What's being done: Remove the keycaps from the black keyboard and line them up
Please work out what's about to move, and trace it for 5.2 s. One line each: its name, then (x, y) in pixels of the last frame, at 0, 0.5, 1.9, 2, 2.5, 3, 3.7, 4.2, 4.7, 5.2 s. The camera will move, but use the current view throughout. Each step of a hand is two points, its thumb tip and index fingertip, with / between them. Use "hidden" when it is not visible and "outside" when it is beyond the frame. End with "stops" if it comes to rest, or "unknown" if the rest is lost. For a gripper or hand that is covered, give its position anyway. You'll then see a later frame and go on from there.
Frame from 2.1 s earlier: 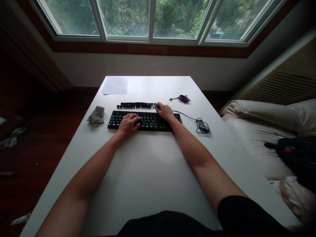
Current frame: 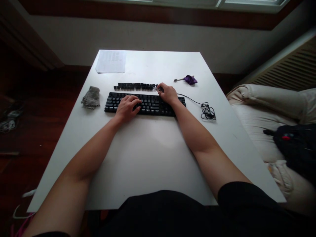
wire keycap puller: (159, 89) (159, 89) (159, 90) (159, 90) (159, 90) (159, 89) (162, 86) (164, 83) (160, 81) (163, 81)
right hand: (158, 92)/(158, 88) (159, 92)/(158, 89) (158, 92)/(158, 89) (158, 92)/(158, 88) (159, 92)/(158, 88) (160, 92)/(158, 87) (162, 85)/(161, 84) (161, 85)/(160, 80) (156, 83)/(154, 78) (160, 83)/(159, 81)

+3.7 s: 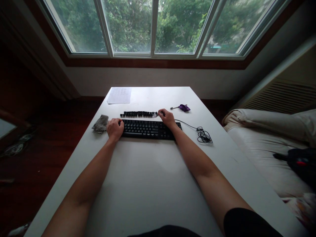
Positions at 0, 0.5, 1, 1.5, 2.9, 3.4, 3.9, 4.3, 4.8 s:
wire keycap puller: (160, 114) (161, 112) (157, 111) (160, 110) (168, 111) (166, 116) (164, 117) (160, 121) (161, 122)
wide black keycap: hidden (159, 110) (154, 110) hidden (157, 119) stops
left hand: (122, 122)/(122, 122) (125, 123)/(126, 123) (127, 124)/(127, 124) (126, 124)/(127, 123) (143, 131)/(145, 128) (159, 134)/(161, 127) (158, 139)/(159, 129) stops
right hand: (159, 113)/(159, 112) (159, 113)/(158, 110) (154, 113)/(153, 109) (158, 111)/(157, 110) (167, 111)/(164, 114) (164, 115)/(164, 117) (162, 117)/(162, 118) (160, 121)/(159, 122) (160, 121)/(160, 122)

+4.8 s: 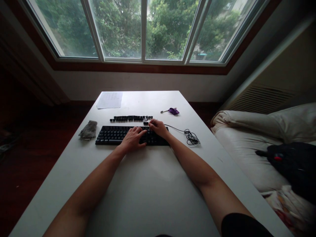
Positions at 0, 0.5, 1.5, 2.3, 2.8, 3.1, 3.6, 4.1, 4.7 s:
left hand: (146, 143)/(148, 131) (147, 142)/(149, 130) (141, 132)/(144, 129) (142, 133)/(144, 128) (142, 133)/(144, 129) (143, 132)/(141, 131) (142, 132)/(142, 129) (140, 132)/(142, 128) (139, 131)/(140, 125)
right hand: (149, 125)/(149, 126) (152, 123)/(151, 125) (146, 127)/(146, 125) (146, 127)/(145, 126) (144, 128)/(144, 127) (144, 128)/(145, 129) (145, 127)/(145, 129) (144, 128)/(143, 129) (146, 127)/(143, 125)

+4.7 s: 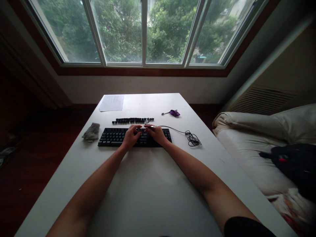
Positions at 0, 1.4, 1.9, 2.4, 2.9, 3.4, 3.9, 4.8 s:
wire keycap puller: (149, 127) (146, 126) (145, 127) (154, 117) (151, 117) (151, 116) (148, 121) (147, 121)
small black keycap: (142, 128) (143, 130) (144, 131) (152, 122) (153, 121) (152, 121) hidden hidden
left hand: (140, 133)/(142, 127) (142, 133)/(142, 130) (142, 134)/(143, 130) (144, 137)/(147, 135) stops
right hand: (147, 128)/(144, 127) (145, 131)/(145, 131) (144, 133)/(145, 132) (153, 122)/(154, 123) (153, 121)/(154, 121) (152, 120)/(153, 119) (148, 126)/(148, 123) (147, 123)/(148, 121)

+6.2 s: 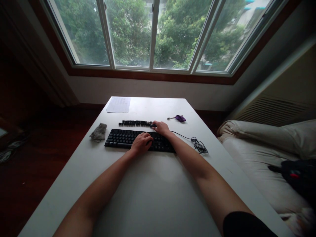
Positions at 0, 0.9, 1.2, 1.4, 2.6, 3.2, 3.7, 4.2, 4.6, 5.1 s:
wire keycap puller: (154, 124) (154, 123) (152, 122) (153, 123) (160, 114) (163, 119) (160, 119) (161, 119) (161, 119) (164, 127)
right hand: (153, 128)/(153, 124) (154, 126)/(155, 124) (155, 125)/(156, 123) (154, 126)/(155, 123) (159, 115)/(157, 119) (162, 120)/(160, 124) (159, 120)/(159, 125) (160, 120)/(159, 124) (161, 119)/(159, 124) (164, 123)/(162, 123)

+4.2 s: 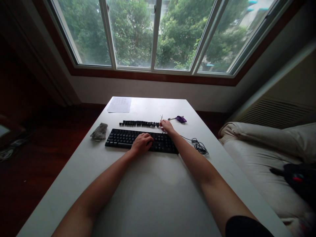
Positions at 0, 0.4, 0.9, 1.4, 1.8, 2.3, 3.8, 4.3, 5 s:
wire keycap puller: (162, 120) (162, 120) (164, 128) (161, 128) (160, 131) (162, 131) (162, 131) (163, 131) (164, 132)
right hand: (161, 120)/(160, 125) (161, 120)/(160, 124) (164, 123)/(162, 123) (161, 128)/(160, 125) (159, 130)/(158, 129) (161, 129)/(160, 128) (161, 128)/(161, 131) (163, 126)/(162, 131) (165, 128)/(163, 133)

